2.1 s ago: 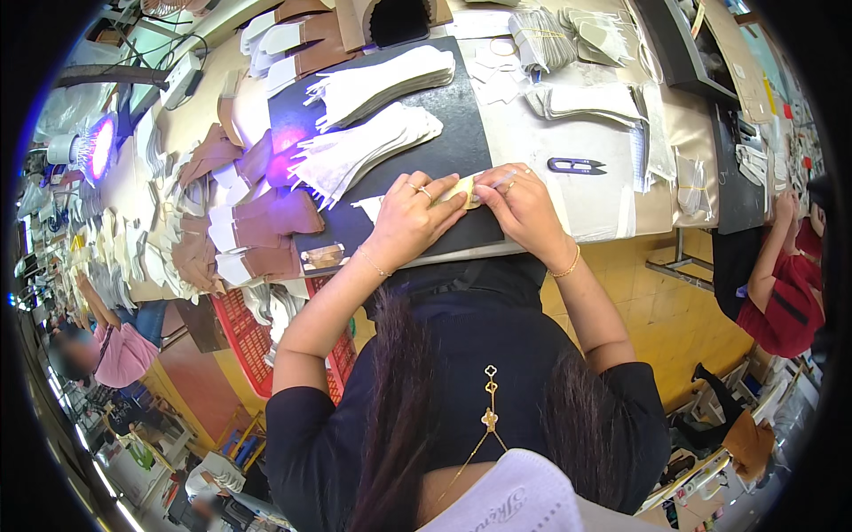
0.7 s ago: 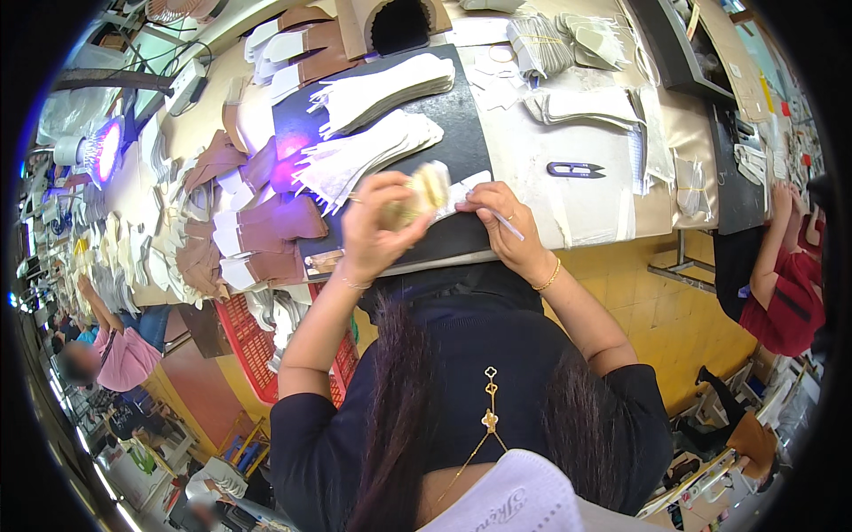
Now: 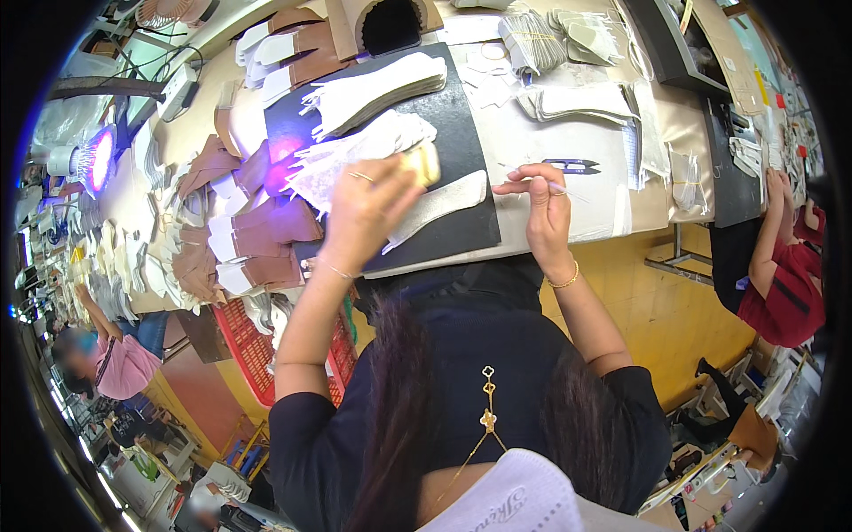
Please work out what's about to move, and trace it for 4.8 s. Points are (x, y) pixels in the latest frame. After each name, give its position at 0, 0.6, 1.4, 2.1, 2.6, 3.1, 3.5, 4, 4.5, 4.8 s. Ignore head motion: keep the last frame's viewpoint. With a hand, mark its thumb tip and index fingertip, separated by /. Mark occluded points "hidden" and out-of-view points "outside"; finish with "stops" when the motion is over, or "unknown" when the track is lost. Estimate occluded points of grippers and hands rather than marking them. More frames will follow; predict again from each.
yellow slotted template: (410, 169) (455, 196) (467, 187) (469, 192) (441, 196) (407, 204) (370, 140) (455, 192) stops
thin marking pen: (549, 186) (534, 186) (565, 161) (564, 168) (533, 176) (487, 220) (520, 203) (539, 194) (521, 178) (510, 169)
white fabric piece: (430, 207) (430, 207) (430, 207) (430, 207) (439, 199) (412, 202) (374, 141) (358, 150) stops
left hand: (414, 190)/(407, 175) (456, 213)/(455, 197) (471, 203)/(467, 191) (473, 213)/(468, 203) (449, 214)/(430, 194) (418, 219)/(399, 195) (384, 160)/(376, 144) (454, 212)/(453, 196) stops
right hand: (537, 178)/(515, 174) (522, 181)/(505, 181) (533, 151)/(518, 152) (536, 161)/(516, 156) (516, 167)/(498, 160) (461, 210)/(460, 197) (495, 193)/(486, 181) (518, 183)/(505, 172) (480, 190)/(481, 193) (486, 163)/(484, 160)

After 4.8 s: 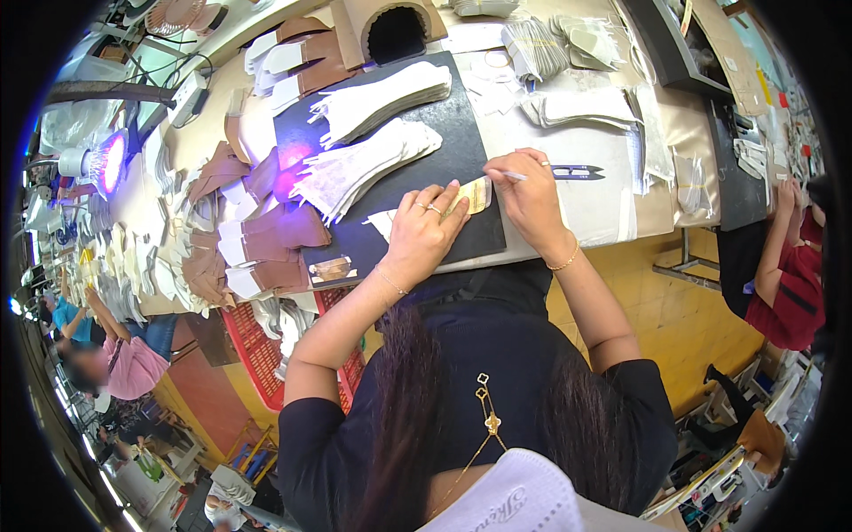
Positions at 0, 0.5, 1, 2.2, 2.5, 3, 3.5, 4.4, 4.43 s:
yellow slotted template: (462, 199) (438, 207) (366, 141) (465, 197) (469, 196) (465, 199) (419, 195) (429, 219) (429, 219)
thin marking pen: (514, 176) (514, 216) (516, 218) (541, 194) (538, 182) (531, 162) (543, 164) (487, 208) (485, 203)
fanned stack of white fabric pieces: (362, 162) (362, 162) (362, 162) (362, 162) (362, 162) (362, 162) (362, 162) (381, 163) (381, 158)
white fabric piece: (431, 210) (440, 207) (376, 146) (366, 160) (366, 160) (366, 160) (366, 160) hidden hidden
white fabric piece: hidden hidden (433, 210) (433, 210) (433, 210) (433, 210) (398, 199) (390, 154) (389, 149)
left hand: (462, 218)/(463, 201) (448, 221)/(439, 201) (374, 160)/(366, 140) (468, 215)/(468, 199) (470, 213)/(470, 196) (469, 215)/(471, 201) (437, 205)/(436, 180) (388, 185)/(383, 142) (390, 185)/(383, 141)
right hand: (490, 170)/(489, 166) (490, 204)/(485, 192) (489, 207)/(490, 196) (517, 187)/(508, 183) (487, 191)/(490, 193) (510, 157)/(506, 156) (517, 155)/(509, 156) (472, 188)/(467, 178) (472, 187)/(466, 178)

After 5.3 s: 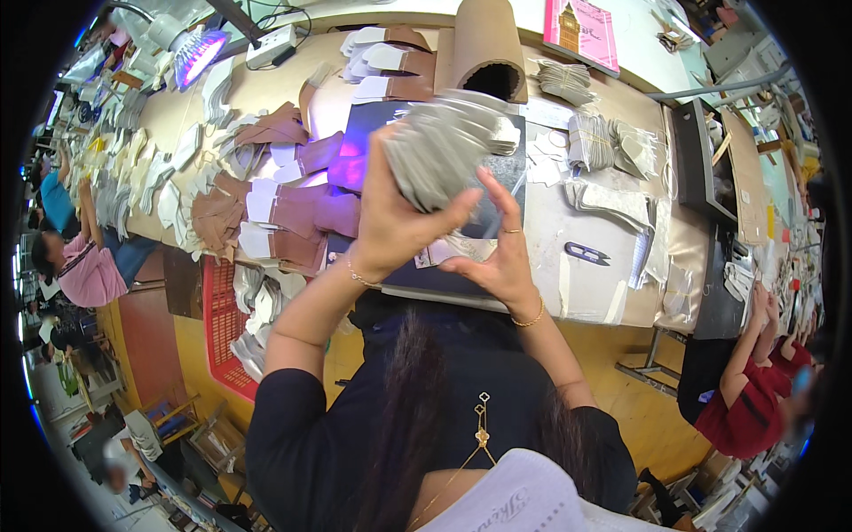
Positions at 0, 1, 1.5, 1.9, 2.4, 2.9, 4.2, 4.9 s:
yellow slotted template: (450, 250) (450, 250) (450, 250) (450, 253) (450, 256) (450, 260) (475, 237) (474, 238)
thin marking pen: hidden hidden hidden hidden hidden (483, 228) (536, 270) (531, 274)
fanned stack of white fabric pieces: (439, 153) (484, 215) (481, 218) (590, 235) (606, 234) stops
neat stack of white fabric pieces: (498, 133) (498, 133) (498, 133) (498, 133) (498, 133) (474, 142) (475, 236) (474, 237)
left hand: (463, 191)/(429, 126) (442, 230)/(457, 192) (450, 237)/(459, 189) (561, 240)/(553, 185) (568, 218)/(565, 184) (466, 171)/(467, 140) (464, 253)/(468, 240) (472, 255)/(475, 241)
right hand: (441, 265)/(485, 182) (505, 253)/(510, 194) (495, 243)/(507, 188) (610, 240)/(634, 219) (616, 238)/(647, 224) (473, 277)/(480, 259) (525, 256)/(524, 254) (511, 269)/(507, 254)

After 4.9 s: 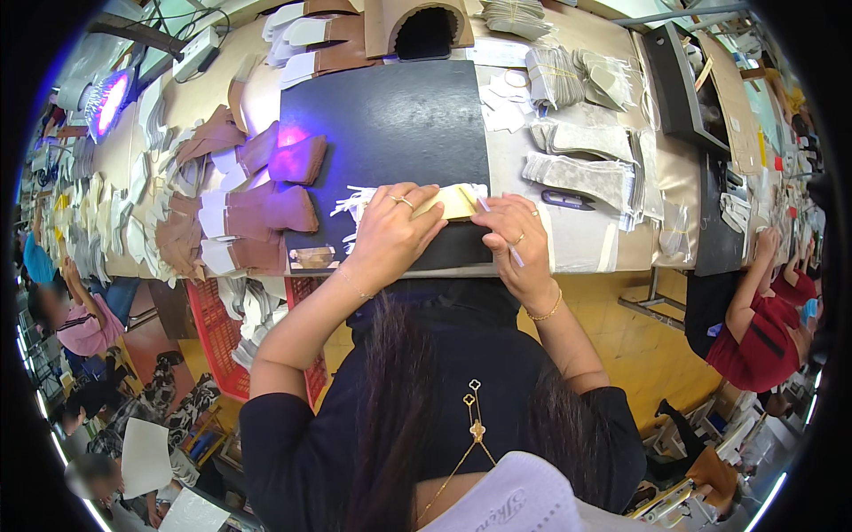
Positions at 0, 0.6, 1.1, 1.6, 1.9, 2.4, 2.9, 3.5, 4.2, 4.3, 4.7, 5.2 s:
yellow slotted template: (437, 205) (441, 204) (434, 198) (432, 202) (433, 201) (425, 202) (354, 128) (428, 203) stops
thin marking pen: (505, 237) (498, 235) (539, 241) (514, 213) (515, 214) (541, 222) (465, 216) (521, 221) (499, 235) (497, 231) (530, 234) (501, 194)
white fabric piece: hidden hidden hidden hidden (437, 197) (429, 197) (358, 126) (399, 142) stops
white fabric piece: hidden hidden hidden hidden hidden hidden (410, 209) hidden hidden hidden hidden (434, 195)
left hand: (439, 223)/(438, 207) (440, 223)/(439, 207) (436, 212)/(431, 189) (433, 218)/(437, 187) (433, 219)/(434, 187) (428, 219)/(429, 185) (364, 158)/(358, 118) (429, 225)/(432, 202) (435, 222)/(438, 202) (436, 221)/(438, 202) (432, 218)/(434, 200) (426, 217)/(420, 195)
right hand: (480, 236)/(475, 217) (465, 228)/(474, 222) (509, 222)/(503, 204) (493, 216)/(493, 197) (498, 217)/(492, 196) (533, 202)/(500, 181) (446, 235)/(446, 212) (502, 219)/(497, 197) (468, 219)/(466, 209) (463, 217)/(466, 208) (498, 222)/(494, 213) (483, 195)/(478, 185)

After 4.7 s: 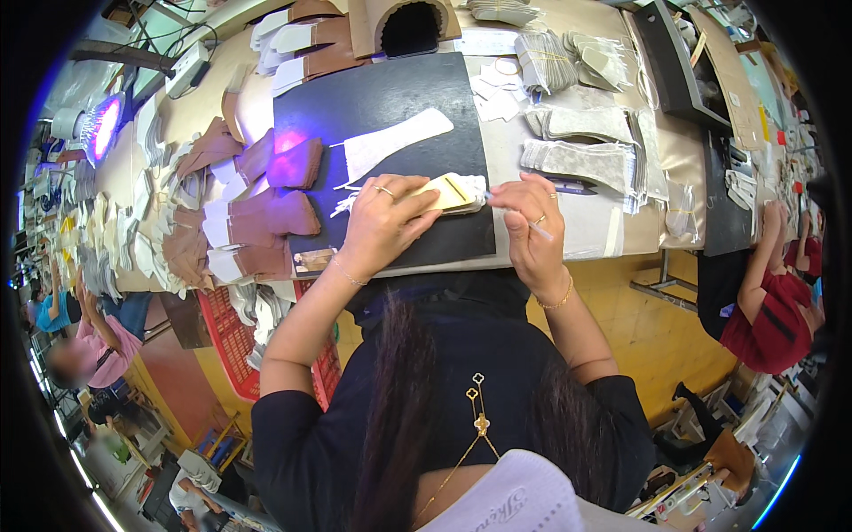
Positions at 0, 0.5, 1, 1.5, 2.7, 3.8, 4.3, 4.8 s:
yellow slotted template: (431, 196) (426, 194) (417, 199) (353, 113) (431, 198) (290, 139) (205, 108) (428, 182)
thin marking pen: (530, 223) (499, 184) (500, 179) (489, 191) (496, 220) (475, 213) (472, 216) (539, 203)
white fabric piece: hidden (431, 190) (423, 195) (354, 115) (390, 134) (390, 134) (390, 134) hidden
white fabric piece: hidden hidden hidden (411, 202) hidden (296, 142) (210, 108) (389, 134)
left hand: (433, 213)/(433, 195) (426, 212)/(418, 190) (419, 214)/(409, 190) (362, 133)/(353, 106) (436, 215)/(438, 200) (308, 159)/(284, 132) (235, 126)/(211, 102) (424, 194)/(426, 179)
right hand: (496, 213)/(493, 204) (481, 187)/(475, 176) (467, 190)/(476, 173) (468, 199)/(475, 186) (471, 205)/(469, 203) (457, 229)/(458, 196) (453, 229)/(456, 202) (522, 209)/(524, 181)

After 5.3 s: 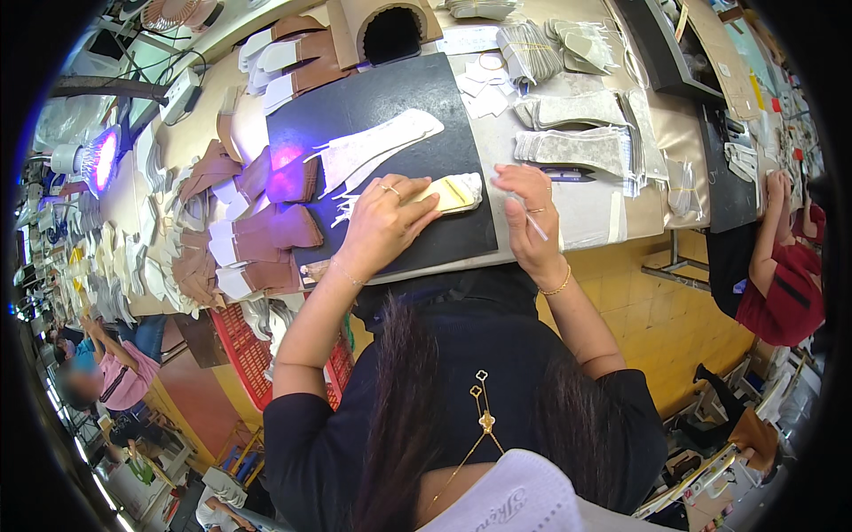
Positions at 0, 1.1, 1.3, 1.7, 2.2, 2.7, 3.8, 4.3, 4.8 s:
yellow slotted template: (427, 198) (330, 172) (264, 157) (410, 169) (432, 200) (430, 200) (356, 200) (387, 134) (434, 202)
thin marking pen: (526, 217) (459, 226) (461, 219) (525, 207) (519, 212) (495, 224) (469, 219) (492, 210) (512, 200)
white fabric piece: hidden (333, 172) (267, 159) (378, 142) (378, 142) (378, 142) (378, 142) hidden hidden
white fabric piece: hidden (410, 206) (410, 206) (410, 206) hidden hidden (360, 199) (388, 134) (378, 140)
left hand: (435, 216)/(433, 199) (344, 191)/(323, 169) (289, 166)/(270, 148) (410, 184)/(408, 169) (435, 218)/(437, 202) (437, 218)/(439, 202) (364, 211)/(343, 190) (393, 155)/(391, 139) (439, 220)/(438, 204)
right hand: (501, 198)/(495, 186) (443, 236)/(441, 206) (444, 233)/(442, 207) (502, 209)/(498, 184) (498, 206)/(492, 185) (469, 210)/(471, 210) (449, 225)/(447, 202) (472, 223)/(473, 199) (494, 208)/(494, 183)

